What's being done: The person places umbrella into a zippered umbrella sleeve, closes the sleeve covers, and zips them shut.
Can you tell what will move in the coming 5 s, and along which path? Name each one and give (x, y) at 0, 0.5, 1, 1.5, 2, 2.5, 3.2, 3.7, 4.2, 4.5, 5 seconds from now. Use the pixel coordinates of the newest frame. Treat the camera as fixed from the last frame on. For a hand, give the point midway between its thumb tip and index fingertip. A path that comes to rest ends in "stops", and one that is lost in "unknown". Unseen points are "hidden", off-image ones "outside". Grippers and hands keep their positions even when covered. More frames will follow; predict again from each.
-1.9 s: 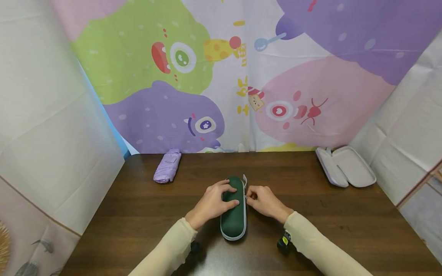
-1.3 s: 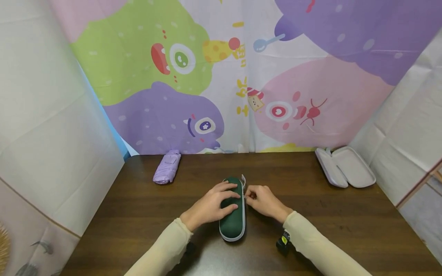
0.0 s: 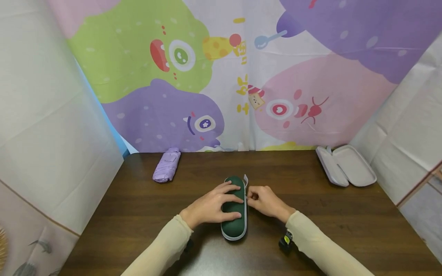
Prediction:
right hand: (244, 198) (244, 201) (245, 202) (245, 206) (245, 207) (246, 208) (247, 212) (247, 216) (247, 219) (247, 221) (248, 225)

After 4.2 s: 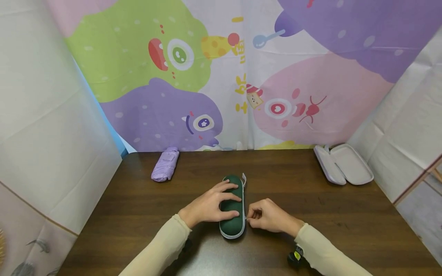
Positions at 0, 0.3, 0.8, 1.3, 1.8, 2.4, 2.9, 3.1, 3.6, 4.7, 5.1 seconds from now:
left hand: (237, 204) (237, 204) (237, 204) (237, 204) (235, 202) (227, 199) (224, 199) stops
right hand: (246, 218) (246, 220) (247, 224) (247, 225) (253, 214) (251, 200) (248, 195) (248, 195) (252, 195) (258, 201) (259, 204)

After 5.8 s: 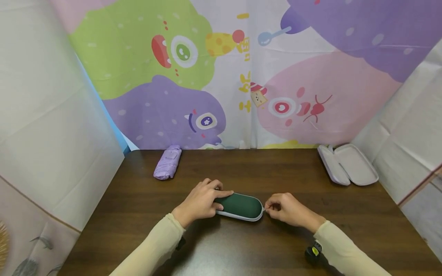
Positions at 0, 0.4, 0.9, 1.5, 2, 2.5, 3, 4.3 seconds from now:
dark green zippered umbrella case: (236, 205) (236, 206) (236, 205) (236, 205) (236, 202) (234, 202) (234, 209) (238, 218)
left hand: (226, 196) (225, 196) (226, 197) (227, 196) (228, 197) (228, 198) (230, 203) (239, 219)
right hand: (263, 208) (263, 211) (262, 214) (259, 216) (261, 208) (261, 197) (255, 187) (241, 184)

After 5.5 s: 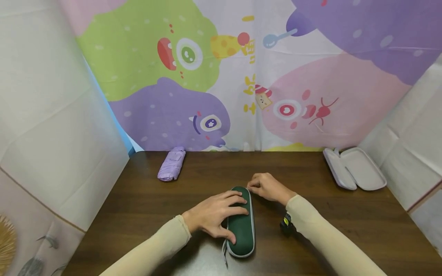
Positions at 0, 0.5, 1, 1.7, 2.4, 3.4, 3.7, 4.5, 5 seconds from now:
right hand: (243, 187) (247, 189) (247, 190) (249, 193) (249, 193) (247, 192) (247, 193) (249, 197) (249, 199)

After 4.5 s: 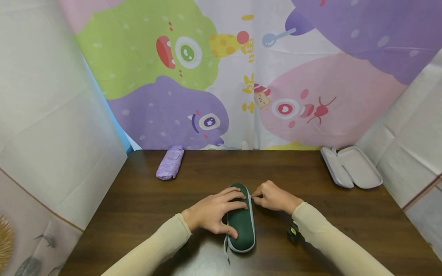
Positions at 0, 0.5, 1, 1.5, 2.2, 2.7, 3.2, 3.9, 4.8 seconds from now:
right hand: (247, 196) (248, 197) (248, 200) (249, 201) (249, 203) (249, 206) (249, 209) (250, 213) (250, 217)

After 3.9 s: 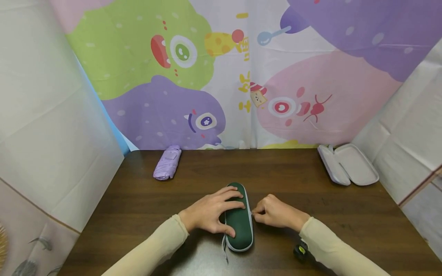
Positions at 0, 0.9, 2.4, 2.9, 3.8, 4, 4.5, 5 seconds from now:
left hand: (237, 216) (237, 216) (238, 215) (239, 214) (239, 210) (237, 207) stops
right hand: (247, 212) (248, 216) (252, 230) (254, 232) (261, 221) (261, 213) (259, 199) (257, 196)

